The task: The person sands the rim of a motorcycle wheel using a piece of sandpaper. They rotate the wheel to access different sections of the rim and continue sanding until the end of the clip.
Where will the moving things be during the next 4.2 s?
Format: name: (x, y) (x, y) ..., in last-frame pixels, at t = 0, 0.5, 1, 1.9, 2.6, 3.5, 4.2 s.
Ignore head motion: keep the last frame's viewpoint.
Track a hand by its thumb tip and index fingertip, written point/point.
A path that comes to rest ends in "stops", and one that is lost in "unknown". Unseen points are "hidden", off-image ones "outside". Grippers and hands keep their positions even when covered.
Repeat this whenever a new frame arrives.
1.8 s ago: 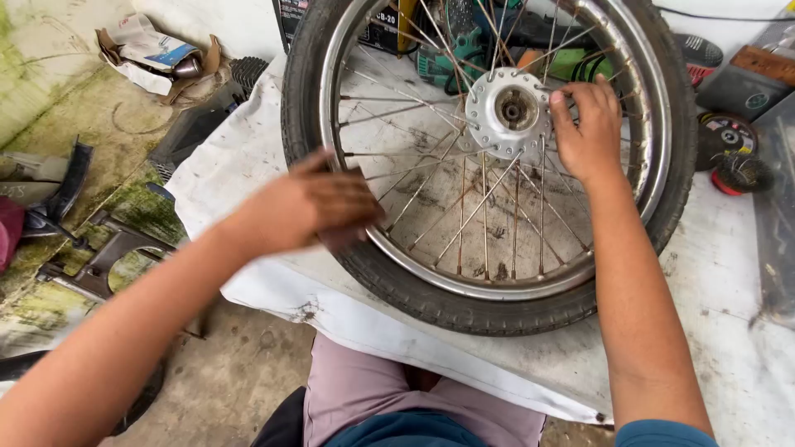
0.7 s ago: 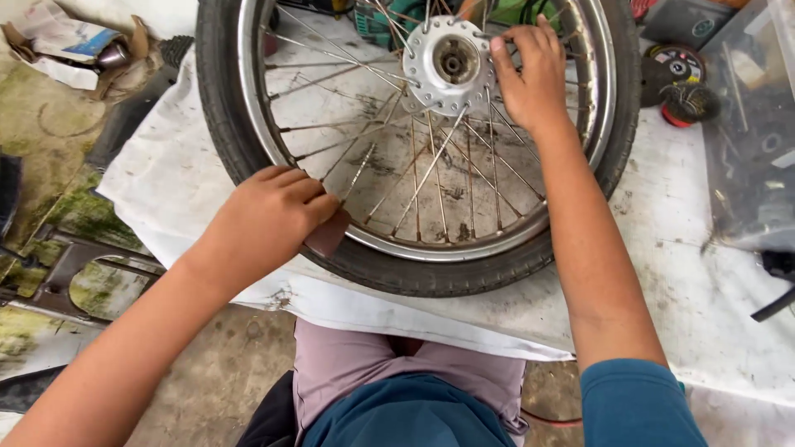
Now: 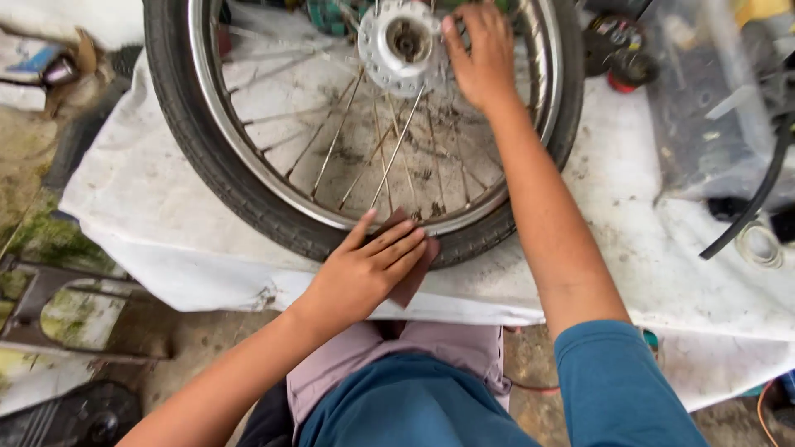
reddish-brown sandpaper piece: (407, 258) (426, 252) (350, 226) (410, 244) (386, 252) (431, 256) (502, 184)
spoked motorcycle wheel with tire: (402, 47) (400, 55) (399, 60) (399, 63) (403, 59) (417, 56) (411, 50)
left hand: (399, 267)/(426, 243) (415, 258)/(441, 240) (348, 237)/(365, 206) (424, 293)/(429, 241) (390, 299)/(402, 259) (409, 286)/(437, 235) (380, 278)/(368, 213)
right hand: (447, 24)/(453, 11) (449, 34)/(451, 21) (420, 217)/(423, 207) (463, 212)/(456, 203) (567, 219)/(501, 204) (415, 292)/(440, 227) (491, 206)/(493, 182)

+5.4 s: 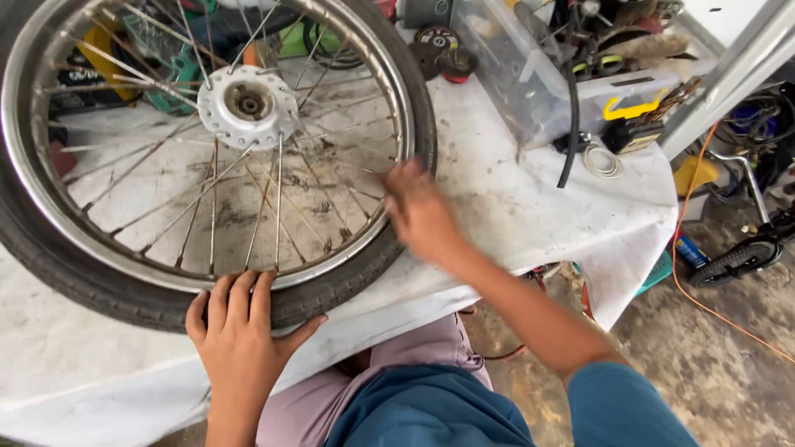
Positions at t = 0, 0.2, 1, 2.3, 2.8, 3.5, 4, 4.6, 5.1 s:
reddish-brown sandpaper piece: (393, 179) (357, 242) (400, 158) (389, 123) (387, 102) (389, 140) (389, 164) (394, 229) (381, 250)
left hand: (327, 309)/(268, 275) (330, 308)/(269, 273) (352, 236)/(331, 183) (304, 116)/(290, 65) (302, 109)/(290, 58) (302, 109)/(287, 58) (307, 109)/(289, 57) (317, 162)/(298, 109) (318, 272)/(301, 232)
right hand: (388, 195)/(386, 173) (367, 264)/(358, 229) (395, 171)/(389, 157) (394, 138)/(389, 112) (393, 115)/(379, 101) (401, 160)/(384, 152) (396, 176)/(366, 158) (407, 249)/(385, 225) (387, 268)/(368, 247)

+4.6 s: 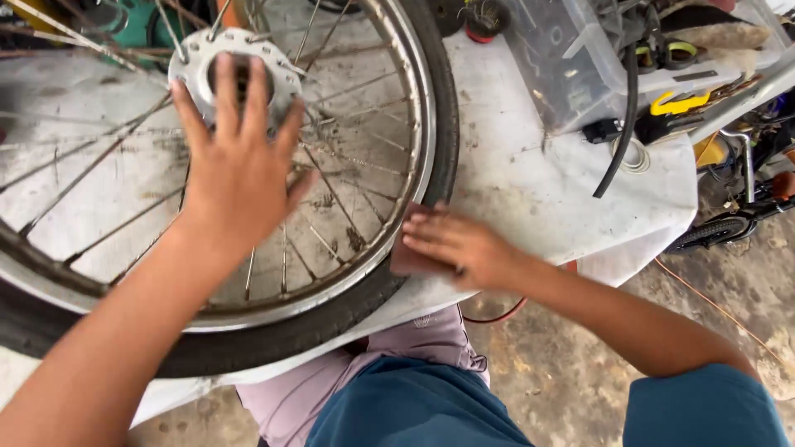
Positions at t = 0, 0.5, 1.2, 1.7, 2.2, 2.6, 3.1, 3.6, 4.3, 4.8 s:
reddish-brown sandpaper piece: (416, 246) (401, 269) (426, 248) (423, 259) (375, 306) (360, 320) (335, 335) (285, 345) (286, 349) (354, 323)
spoked motorcycle wheel with tire: (236, 87) (234, 98) (242, 108) (238, 116) (230, 119) (220, 127) (220, 125) (224, 125) (230, 117) (227, 112)
left hand: (330, 170)/(304, 95) (335, 306)/(312, 257) (336, 309)/(311, 272) (247, 312)/(249, 296) (138, 368)/(134, 343) (107, 385)/(113, 347) (101, 385)/(105, 353) (103, 389)/(102, 360) (126, 383)/(117, 356) (123, 382)/(112, 358)
right hand: (430, 268)/(406, 242) (406, 288)/(387, 269) (436, 264)/(414, 243) (438, 272)/(414, 240) (390, 309)/(354, 303) (335, 318)/(333, 321) (322, 336)/(318, 330) (258, 345)/(262, 342) (263, 349)/(263, 347) (332, 326)/(329, 324)

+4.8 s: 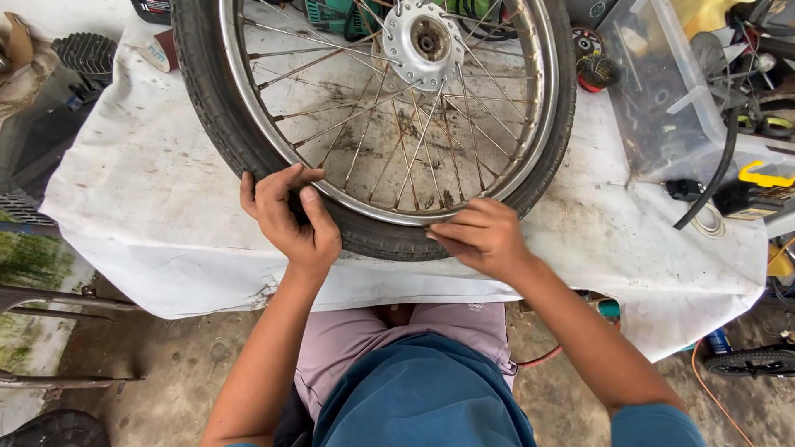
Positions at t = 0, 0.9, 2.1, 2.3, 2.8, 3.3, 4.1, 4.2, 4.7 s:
reddish-brown sandpaper piece: (452, 238) (482, 230) (565, 168) (577, 123) (557, 79) (555, 79) (569, 70) (566, 72) (562, 66)
left hand: (306, 187)/(303, 170) (298, 185)/(292, 168) (594, 200)/(576, 126) (575, 123)/(558, 67) (550, 70)/(559, 26) (556, 70)/(575, 58) (563, 46)/(590, 38) (562, 49)/(584, 40) (534, 60)/(556, 45)
right hand: (435, 234)/(430, 234) (464, 223)/(463, 223) (589, 141)/(579, 148) (587, 110)/(582, 101) (572, 89)/(577, 70) (570, 90)/(572, 71) (553, 110)/(566, 78) (549, 112)/(558, 86) (557, 101)/(552, 119)

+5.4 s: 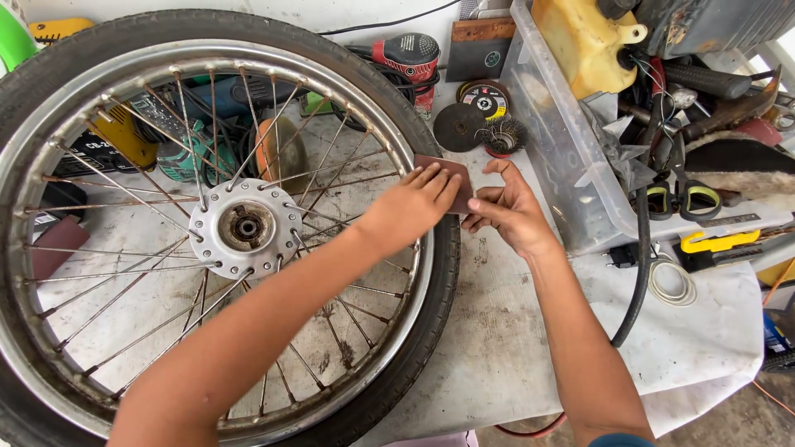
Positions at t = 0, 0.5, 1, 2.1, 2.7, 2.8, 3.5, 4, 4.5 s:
reddish-brown sandpaper piece: (445, 184) (432, 197) (420, 174) (369, 122) (375, 130) (409, 175) (359, 105) (393, 134) (295, 65)
left hand: (436, 200)/(456, 177) (401, 198)/(421, 190) (416, 195)/(436, 185) (362, 137)/(384, 132) (358, 162)/(397, 141) (393, 207)/(429, 188) (354, 145)/(384, 121) (399, 172)/(420, 142) (287, 104)/(326, 54)
right hand: (474, 204)/(485, 175) (446, 215)/(451, 215) (460, 201)/(459, 197) (437, 198)/(446, 171) (440, 199)/(446, 174) (441, 195)/(446, 169) (442, 199)/(447, 171) (443, 199)/(447, 170) (439, 206)/(455, 169)

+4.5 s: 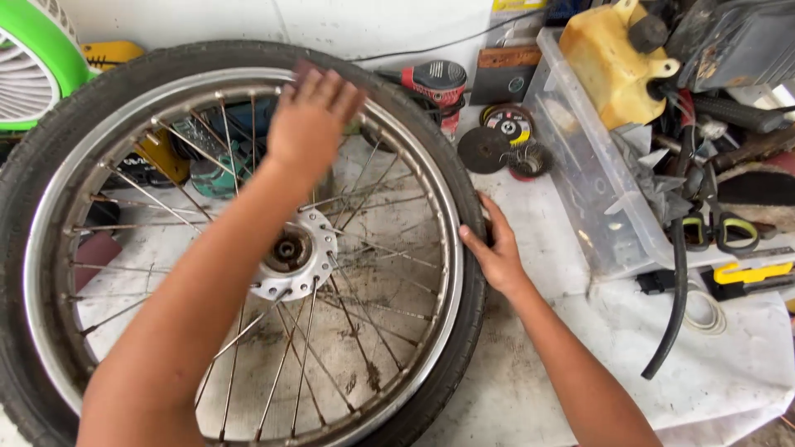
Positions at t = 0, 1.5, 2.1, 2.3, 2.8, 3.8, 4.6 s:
reddish-brown sandpaper piece: (325, 92) (344, 98) (336, 90) (399, 136) (328, 88) (297, 78) (354, 107)
left hand: (316, 129)/(355, 81) (363, 131)/(369, 91) (357, 122)/(360, 81) (413, 171)/(438, 139) (348, 132)/(354, 86) (333, 109)/(327, 64) (350, 140)/(392, 103)

